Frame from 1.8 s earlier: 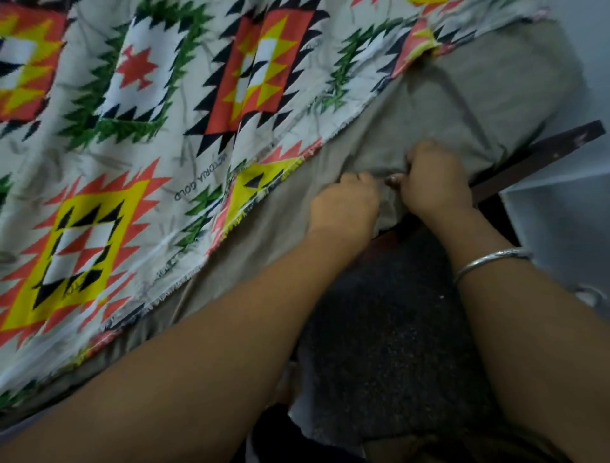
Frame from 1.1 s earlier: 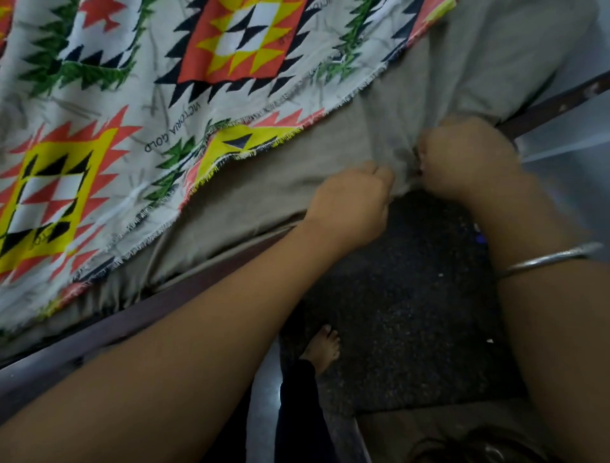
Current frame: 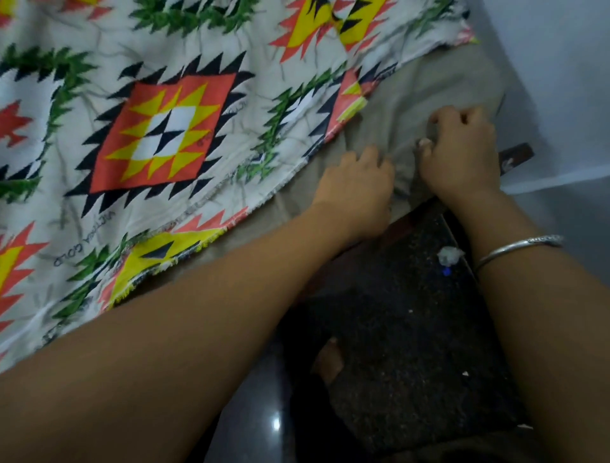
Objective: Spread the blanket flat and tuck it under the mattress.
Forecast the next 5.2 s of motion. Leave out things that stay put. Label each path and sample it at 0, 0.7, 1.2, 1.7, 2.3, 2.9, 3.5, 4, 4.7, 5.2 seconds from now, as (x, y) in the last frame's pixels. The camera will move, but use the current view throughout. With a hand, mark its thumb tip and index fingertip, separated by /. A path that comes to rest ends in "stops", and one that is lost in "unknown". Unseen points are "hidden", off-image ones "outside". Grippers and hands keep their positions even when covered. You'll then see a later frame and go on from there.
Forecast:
colorful geometric-patterned blanket: (172, 124) (172, 124) (172, 124) (289, 65) (301, 56) (193, 151) stops
grey bed sheet: (381, 134) (374, 162) (370, 185) (355, 193) (355, 193) (399, 185) (360, 198) (301, 235) (255, 261) (223, 279)
left hand: (386, 199)/(383, 155) (461, 137)/(444, 124) (478, 155)/(472, 136) (433, 89)/(435, 69) (451, 116)/(457, 102) (479, 152)/(472, 152) (435, 198)/(420, 183) (395, 270)/(377, 241) (313, 318)/(288, 293) (211, 349)/(185, 330)
right hand: (424, 135)/(442, 118) (487, 97)/(490, 101) (509, 118)/(509, 109) (484, 66)/(477, 58) (509, 87)/(504, 79) (490, 141)/(501, 139) (427, 182)/(415, 177) (376, 248)/(370, 230) (283, 306)/(284, 288) (198, 350)/(195, 329)

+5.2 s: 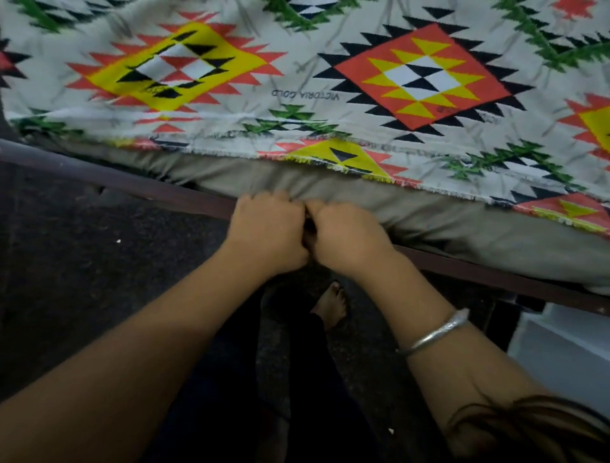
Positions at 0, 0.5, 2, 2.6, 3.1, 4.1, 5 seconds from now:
colorful geometric-patterned blanket: (324, 91) (324, 91) (324, 91) (431, 8) (420, 34) (387, 41) (360, 34)
grey bed sheet: (362, 196) (291, 175) hidden hidden hidden hidden hidden
left hand: (308, 233)/(298, 206) (289, 240)/(280, 214) (420, 180)/(427, 147) (593, 145)/(602, 97) (595, 77)/(580, 42) outside outside
right hand: (304, 226)/(307, 211) (281, 220)/(285, 208) (438, 157)/(469, 118) (606, 148)/outside outside outside outside

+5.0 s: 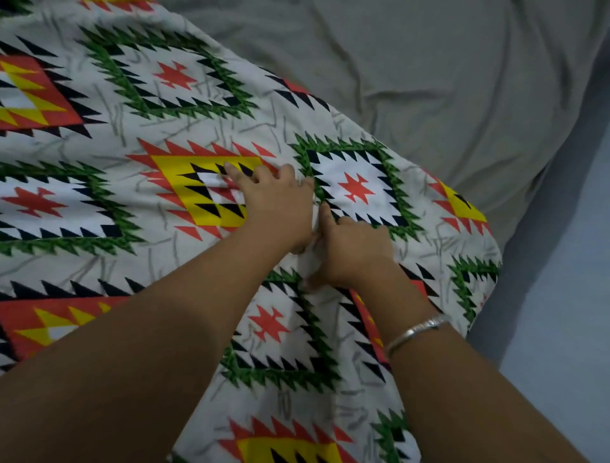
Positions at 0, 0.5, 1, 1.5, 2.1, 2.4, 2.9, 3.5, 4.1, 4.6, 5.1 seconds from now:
colorful geometric-patterned blanket: (210, 210) (241, 236) stops
grey bed sheet: (438, 86) (438, 86) (431, 100) (427, 104) (417, 108) (440, 111) (450, 131) (435, 143) (447, 102) (447, 71) (449, 44)
left hand: (307, 225)/(302, 171) (443, 167)/(440, 128) (487, 142)/(492, 109) (479, 145)/(485, 114) (475, 144)/(477, 118) (481, 147)/(461, 115) (482, 229)/(488, 222) (497, 250)/(489, 246) (551, 147)/(541, 138) (560, 75)/(548, 57) (563, 84)/(561, 72)
right hand: (305, 275)/(325, 199) (436, 183)/(436, 142) (474, 157)/(501, 119) (463, 158)/(486, 126) (448, 165)/(474, 129) (484, 151)/(509, 129) (527, 189)/(523, 199) (476, 251)/(471, 256) (539, 154)/(530, 165) (564, 89)/(560, 102) (576, 90)/(569, 105)

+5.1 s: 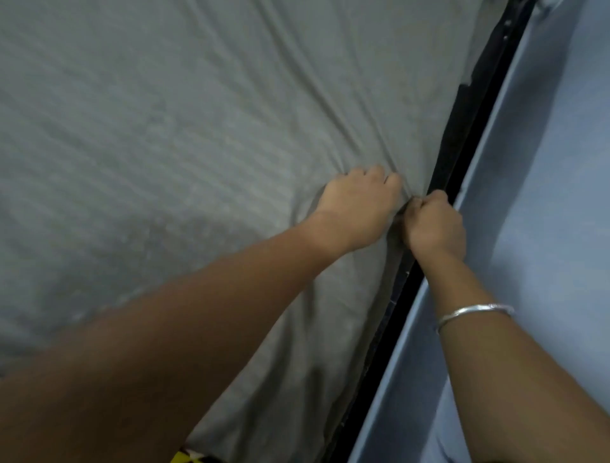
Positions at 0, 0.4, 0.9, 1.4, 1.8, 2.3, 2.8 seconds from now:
grey bed sheet: (219, 172) (228, 153) (282, 120) (305, 87) (296, 55) (354, 6) outside
left hand: (383, 201)/(383, 180) (392, 140)/(389, 114) (431, 116)/(420, 118) (468, 63)/(449, 76) (440, 69)/(438, 30) outside outside
right hand: (421, 192)/(425, 203) (418, 124)/(437, 137) (460, 102)/(454, 121) (468, 74)/(459, 96) (479, 28)/(486, 41) outside outside

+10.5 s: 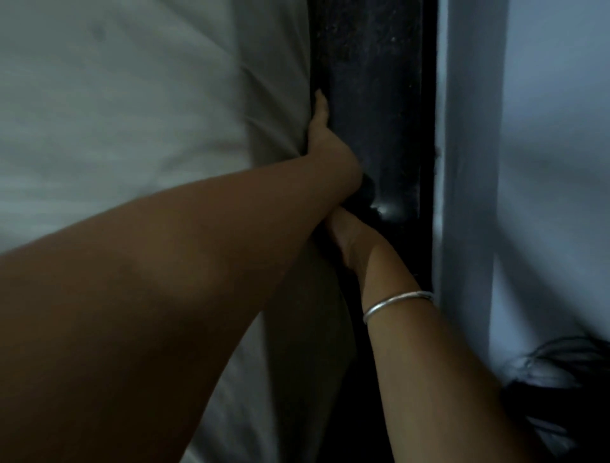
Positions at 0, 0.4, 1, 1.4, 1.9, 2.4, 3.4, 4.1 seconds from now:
grey bed sheet: hidden (123, 114) outside (15, 37) outside outside (90, 266) (134, 250)

